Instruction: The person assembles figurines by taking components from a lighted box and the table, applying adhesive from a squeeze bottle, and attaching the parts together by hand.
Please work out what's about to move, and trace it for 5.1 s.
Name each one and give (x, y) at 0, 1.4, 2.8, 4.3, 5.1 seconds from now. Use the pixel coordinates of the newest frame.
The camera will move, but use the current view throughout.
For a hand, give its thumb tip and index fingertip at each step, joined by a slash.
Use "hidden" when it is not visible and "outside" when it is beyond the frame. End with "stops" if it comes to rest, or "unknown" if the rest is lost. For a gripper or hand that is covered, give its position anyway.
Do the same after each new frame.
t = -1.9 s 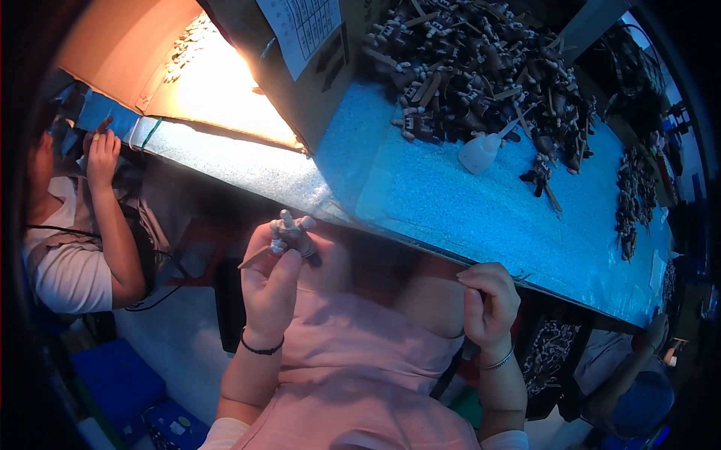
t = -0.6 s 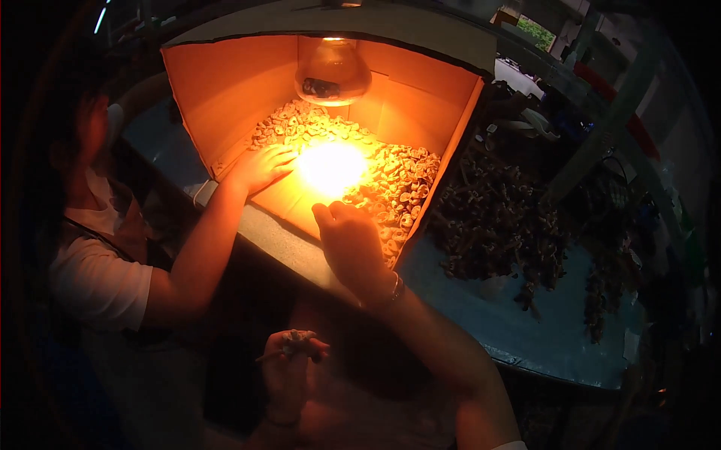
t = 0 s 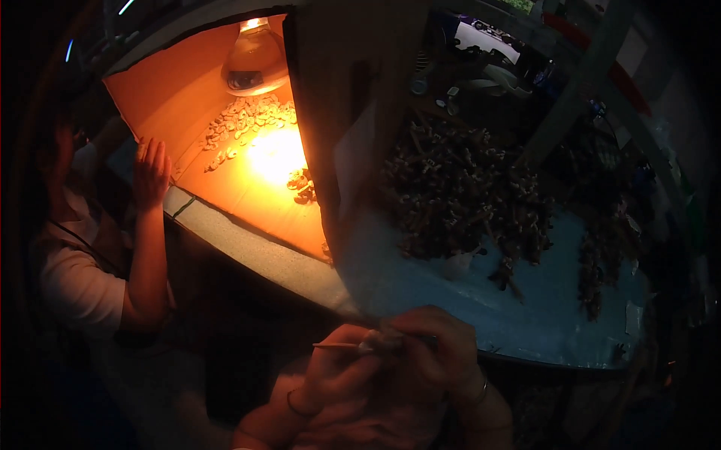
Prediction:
brown and black figurine with sword: (377, 344) (407, 323) (450, 341) (471, 335) (479, 350)
small beige figurine part: (385, 336) (406, 311) (440, 325) (464, 321) hidden
left hand: (372, 361)/(378, 338) (392, 331)/(394, 313) (445, 372)/(440, 317) (441, 359)/(460, 312) (453, 364)/(482, 327)
right hand: (402, 337)/(398, 321) (423, 330)/(428, 314) (435, 376)/(444, 313) (454, 363)/(473, 321) (459, 373)/(477, 344)

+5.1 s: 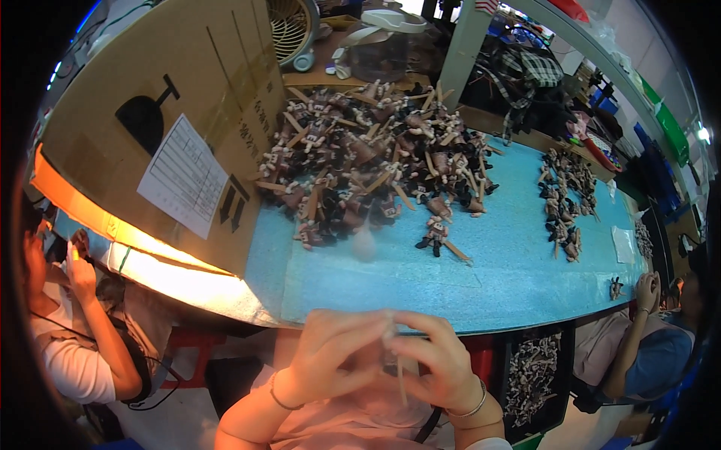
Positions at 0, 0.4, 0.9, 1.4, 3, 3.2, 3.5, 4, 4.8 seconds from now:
brown and black figurine with sword: (392, 349) (520, 249) (545, 236) stops
brown and black figurine with sword: (435, 234) (441, 230) (355, 309) (278, 313) (285, 325) (287, 324) (288, 323) (289, 322) (283, 322)
white glue squeeze bottle: (364, 244) (364, 244) (364, 244) (372, 250) (406, 395) (402, 393) (406, 388) (411, 393) (410, 394)
left hand: (379, 361)/(387, 321) (447, 264)/(452, 229) (357, 322)/(358, 312) (288, 328)/(276, 311) (291, 326)/(269, 322) (290, 325)/(270, 323) unknown
right hand: (388, 371)/(387, 341) (519, 261)/(526, 236) (373, 257)/(392, 216) (375, 261)/(390, 236) (390, 432)/(435, 371) (381, 429)/(430, 369) (385, 426)/(432, 366) (398, 435)/(440, 369) (397, 433)/(440, 370)

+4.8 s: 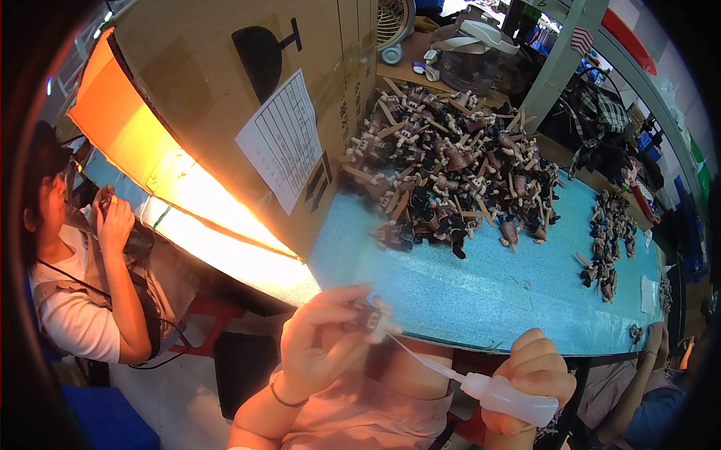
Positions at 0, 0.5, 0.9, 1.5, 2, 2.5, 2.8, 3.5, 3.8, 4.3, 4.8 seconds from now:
brown and black figurine with sword: (371, 319) (370, 322) (371, 325) (373, 328) (334, 316) (251, 324) (186, 340) (206, 327) (246, 319) (327, 345) (344, 354)
white glue squeeze bottle: (513, 399) (513, 394) (524, 386) (514, 383) (515, 284) (493, 257) stops
small beige figurine part: hidden hidden hidden hidden hidden hidden hidden hidden (277, 298) (329, 333) (355, 344)
left hand: (365, 332)/(354, 315) (367, 339)/(346, 315) (366, 341)/(348, 320) (363, 339)/(350, 322) (339, 333)/(318, 303) (259, 330)/(250, 308) (186, 347)/(181, 325) (208, 327)/(208, 315) (245, 331)/(245, 309) (318, 362)/(331, 331) (341, 374)/(349, 346)
right hand: (485, 437)/(521, 381) (484, 436)/(519, 376) (510, 431)/(534, 366) (496, 428)/(525, 365) (511, 285)/(513, 273) (498, 301)/(526, 272) (248, 201)/(255, 196) (250, 166)/(253, 166) (256, 297)/(247, 278) (345, 345)/(339, 328) (374, 358)/(369, 346)

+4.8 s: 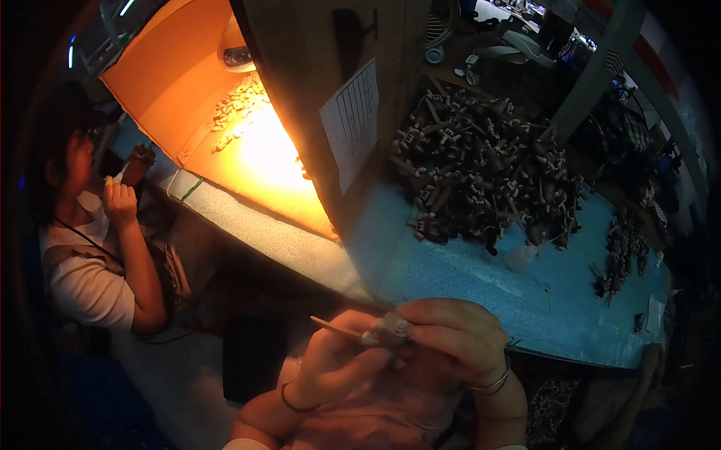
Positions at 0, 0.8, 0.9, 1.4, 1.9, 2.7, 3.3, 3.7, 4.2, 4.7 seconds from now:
brown and black figurine with sword: (384, 335) (379, 317) (379, 314) (386, 307) (424, 336) (431, 332) (451, 322) (458, 342) (460, 353) (464, 350)
small beige figurine part: (395, 326) (384, 301) (385, 299) (405, 308) (424, 317) (428, 313) (435, 307) (447, 326) (446, 341) (450, 339)
left hand: (378, 356)/(388, 328) (382, 322)/(371, 307) (383, 322)/(372, 307) (383, 321)/(374, 303) (427, 359)/(412, 294) (427, 362)/(411, 288) (432, 361)/(400, 280) (426, 366)/(430, 297) (424, 363)/(439, 332) (437, 365)/(453, 322)
right hand: (411, 341)/(413, 327) (404, 325)/(402, 310) (405, 324)/(402, 308) (394, 333)/(394, 291) (405, 354)/(430, 301) (402, 359)/(418, 297) (459, 346)/(430, 294) (428, 372)/(453, 309) (449, 370)/(456, 355) (452, 379)/(448, 358)

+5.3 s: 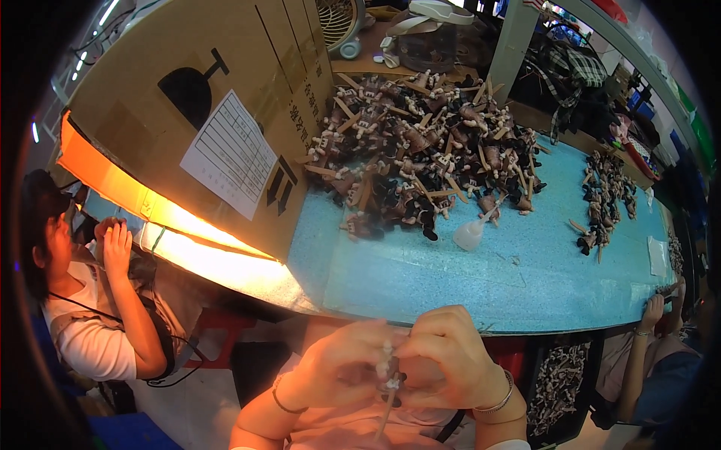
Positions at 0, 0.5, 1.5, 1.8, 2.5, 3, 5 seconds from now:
brown and black figurine with sword: (389, 373) (378, 383) (553, 262) (583, 238) stops
brown and black figurine with sword: (363, 225) (363, 225) (363, 225) (366, 223) (347, 257) (347, 269) (355, 315)
white glue squeeze bottle: (469, 234) (469, 234) (469, 234) (469, 234) (475, 263) (506, 272) (488, 394)
small beige figurine part: (386, 366) (375, 375) hidden hidden hidden hidden hidden
left hand: (385, 382)/(387, 354) (375, 388)/(375, 359) (390, 273)/(372, 235) (373, 240)/(353, 223) (355, 260)/(331, 229) (348, 282)/(348, 261) (357, 315)/(329, 313)
right hand: (398, 383)/(402, 349) (390, 387)/(388, 352) (542, 276)/(552, 252) (523, 247)/(549, 211) (466, 272)/(474, 255) (509, 281)/(509, 259) (473, 436)/(506, 368)

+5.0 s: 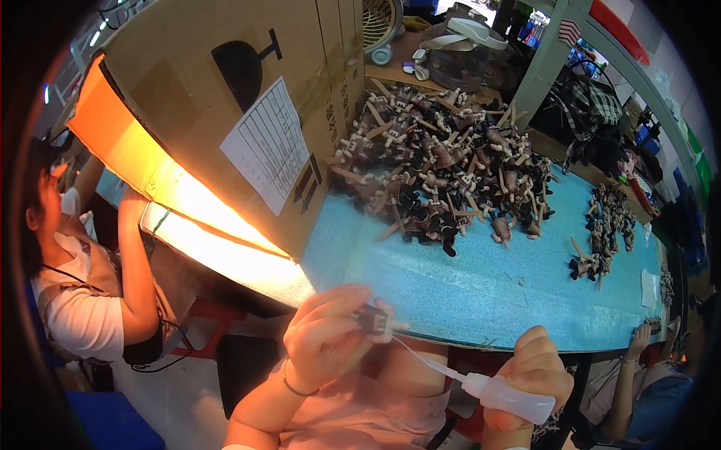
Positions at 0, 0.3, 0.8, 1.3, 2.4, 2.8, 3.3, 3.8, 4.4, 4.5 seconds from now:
brown and black figurine with sword: (374, 322) (372, 319) (367, 321) (369, 326) (349, 326) (322, 322) (158, 354) (163, 367) (200, 338) (205, 337)
white glue squeeze bottle: (511, 398) (512, 393) (512, 384) (522, 379) (513, 293) (493, 247) stops
left hand: (374, 322)/(351, 319) (375, 334)/(349, 315) (370, 339)/(349, 317) (369, 342)/(349, 323) (362, 339)/(327, 319) (337, 335)/(306, 317) (174, 365)/(162, 352) (176, 371)/(163, 362) (214, 344)/(203, 331) (216, 342)/(205, 329)
right hand: (493, 438)/(519, 378) (493, 435)/(518, 376) (498, 429)/(522, 366) (511, 426)/(528, 359) (511, 299)/(515, 292) (482, 260)/(499, 239) (231, 252)/(222, 227) (265, 181)/(279, 173) (250, 276)/(247, 266) (261, 293)/(256, 281)

